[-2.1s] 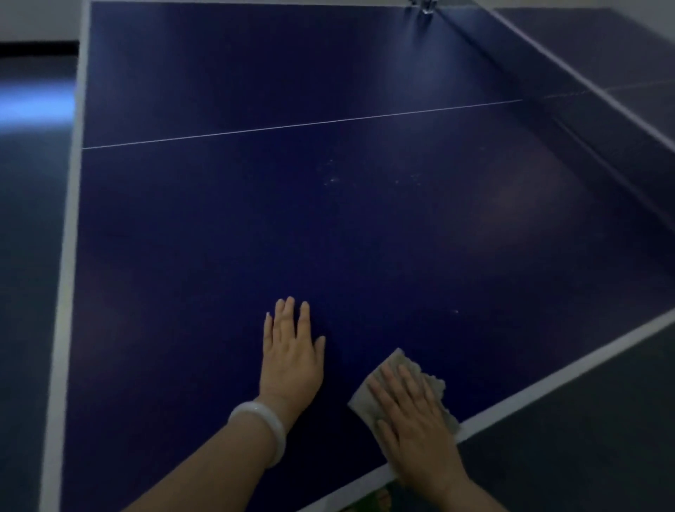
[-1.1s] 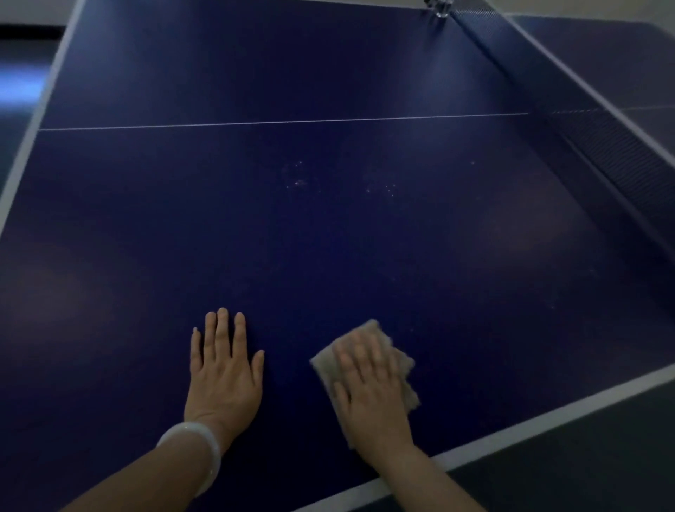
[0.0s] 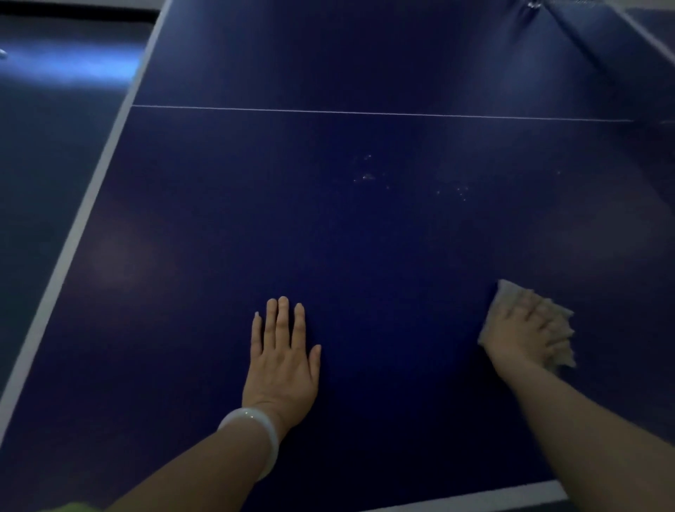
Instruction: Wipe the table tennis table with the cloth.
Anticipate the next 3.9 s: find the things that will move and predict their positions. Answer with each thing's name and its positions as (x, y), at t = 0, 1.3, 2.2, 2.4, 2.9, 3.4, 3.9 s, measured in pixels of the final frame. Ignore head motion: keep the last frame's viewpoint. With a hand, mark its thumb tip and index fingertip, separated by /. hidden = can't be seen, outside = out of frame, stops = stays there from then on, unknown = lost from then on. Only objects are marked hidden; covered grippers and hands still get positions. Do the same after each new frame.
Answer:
grey cloth: (528, 326) (497, 451) (543, 420) (665, 439) (589, 429) (555, 429) outside
left hand: (317, 342)/(295, 303) (316, 345)/(297, 305) (468, 356)/(433, 318) stops
right hand: (504, 308)/(533, 298) (472, 434)/(498, 399) (513, 426)/(513, 380) (641, 427)/(640, 395) (563, 439)/(557, 394) (526, 436)/(525, 390) (665, 423)/outside

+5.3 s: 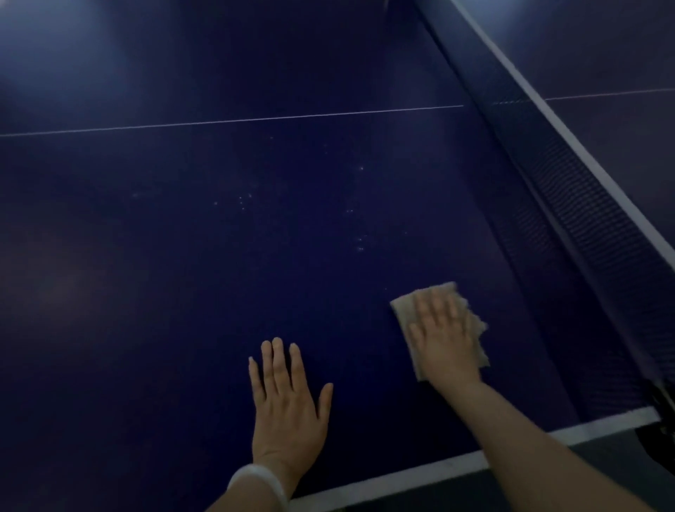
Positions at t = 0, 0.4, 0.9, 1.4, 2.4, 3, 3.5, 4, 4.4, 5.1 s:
grey cloth: (440, 331) (383, 344) (325, 338) (362, 339) (537, 398) (586, 351) (588, 322) (568, 321) (487, 294) (551, 300)
left hand: (326, 385)/(289, 355) (296, 377)/(286, 350) (247, 378)/(221, 355) (249, 378)/(223, 355) (406, 328)/(381, 298) (411, 330)/(379, 300) stops
right hand: (418, 324)/(428, 291) (364, 349)/(361, 312) (304, 352)/(298, 315) (338, 340)/(345, 306) (514, 393)/(517, 357) (554, 339)/(575, 307) (565, 311)/(575, 283) (550, 325)/(542, 292) (468, 297)/(462, 264) (529, 296)/(528, 268)

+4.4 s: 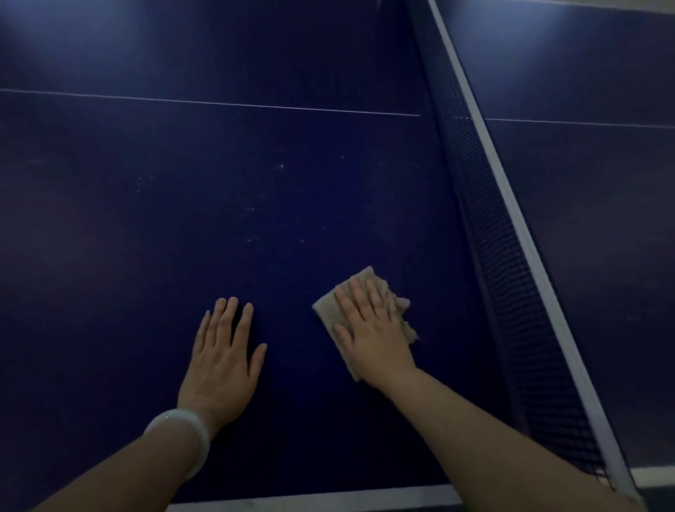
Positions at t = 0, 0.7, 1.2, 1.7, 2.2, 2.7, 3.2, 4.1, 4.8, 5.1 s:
grey cloth: (364, 320) (433, 338) (351, 329) (316, 340) (331, 313) (296, 248) (258, 238) (322, 250) (380, 268) (435, 230)
left hand: (261, 343)/(245, 304) (262, 343)/(244, 304) (261, 343)/(244, 306) (251, 344)/(245, 314) (210, 261)/(166, 248) (216, 273)/(175, 259) (218, 271)/(175, 254) (218, 268)/(171, 249) (290, 218)/(252, 201) (298, 219)/(253, 205)
right hand: (341, 320)/(346, 283) (410, 329)/(422, 298) (327, 328)/(337, 292) (286, 331)/(312, 302) (308, 307)/(332, 278) (277, 249)/(283, 221) (239, 245)/(236, 215) (300, 243)/(316, 220) (358, 263)/(367, 241) (416, 220)/(432, 199)

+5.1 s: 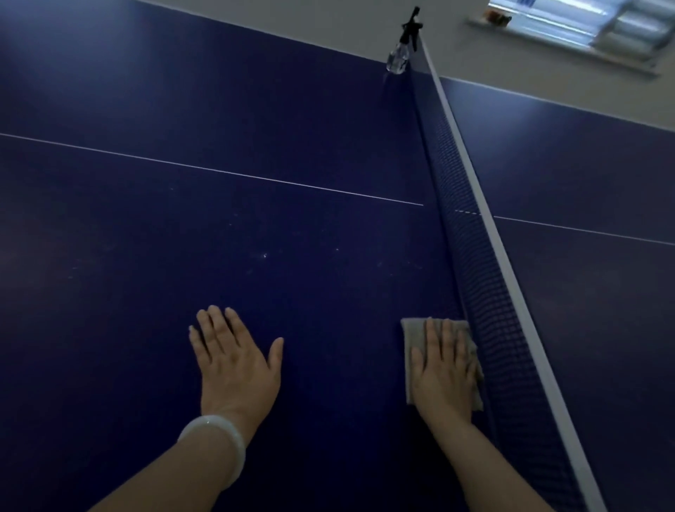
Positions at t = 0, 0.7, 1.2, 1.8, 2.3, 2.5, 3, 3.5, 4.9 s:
grey cloth: (442, 362) (421, 261) (422, 242) (271, 245) (269, 276) (351, 271) (332, 328) (282, 348) (150, 430)
left hand: (277, 338)/(222, 311) (277, 340)/(225, 316) (275, 341)/(224, 322) (277, 337)/(222, 307) (279, 336)/(224, 305) (279, 335)/(225, 306) (262, 334)/(224, 305) (29, 420)/outside (17, 420)/outside
right hand: (420, 347)/(440, 319) (399, 248)/(417, 233) (408, 227)/(424, 220) (245, 246)/(246, 217) (242, 278)/(250, 247) (331, 267)/(339, 239) (304, 316)/(326, 286) (251, 341)/(273, 303) (100, 431)/(152, 375)

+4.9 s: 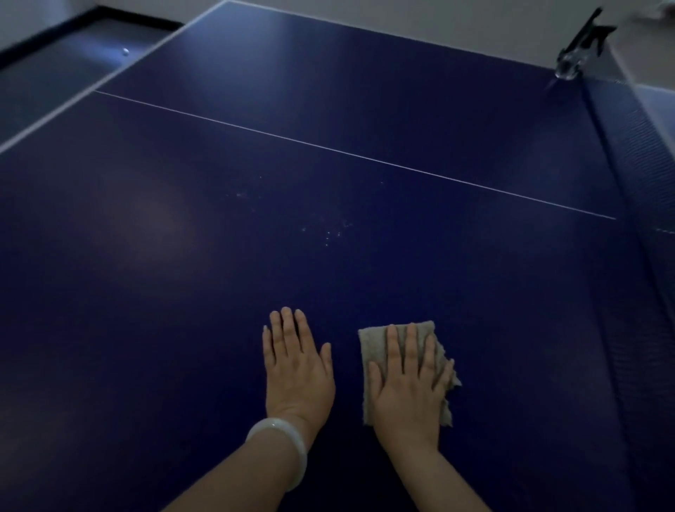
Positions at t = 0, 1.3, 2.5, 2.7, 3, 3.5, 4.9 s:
grey cloth: (406, 374) (394, 244) (385, 202) (283, 225) (403, 240) (304, 263) (210, 170)
left hand: (324, 342)/(292, 309) (239, 263)/(203, 241) (239, 260)/(203, 237) (241, 261)/(205, 240) (240, 261)/(205, 242) (229, 264)/(204, 237) (159, 215)/(155, 209)
right hand: (375, 364)/(396, 331) (373, 230)/(395, 216) (363, 191)/(384, 183) (261, 227)/(263, 200) (382, 228)/(402, 212) (286, 253)/(308, 229) (186, 165)/(196, 146)

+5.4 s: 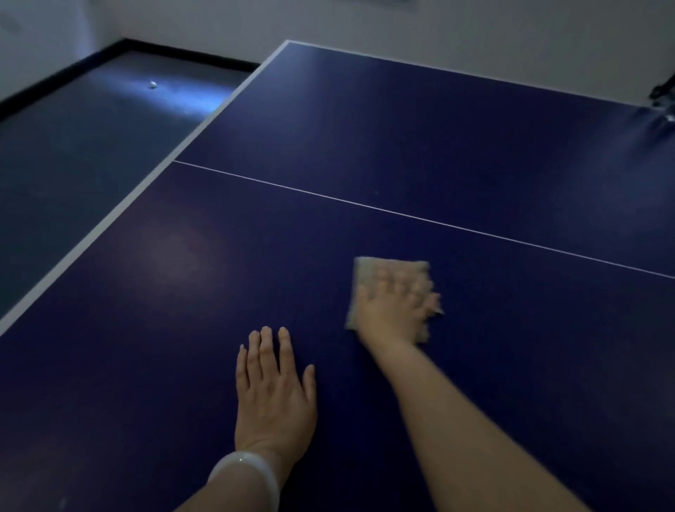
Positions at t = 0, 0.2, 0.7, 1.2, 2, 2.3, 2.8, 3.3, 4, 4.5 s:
grey cloth: (392, 298) (367, 313) (409, 392) (375, 410) (323, 396) (343, 412) outside outside outside outside
left hand: (308, 365)/(279, 327) (309, 363)/(279, 328) (307, 364)/(278, 326) outside/(140, 456) outside/(148, 460) outside/(139, 456) outside/(133, 458) outside outside outside
right hand: (366, 285)/(387, 265) (342, 311)/(350, 277) (375, 384)/(399, 344) (338, 403)/(361, 357) (297, 407)/(308, 355) (310, 400)/(341, 368) outside/(411, 471) outside outside outside

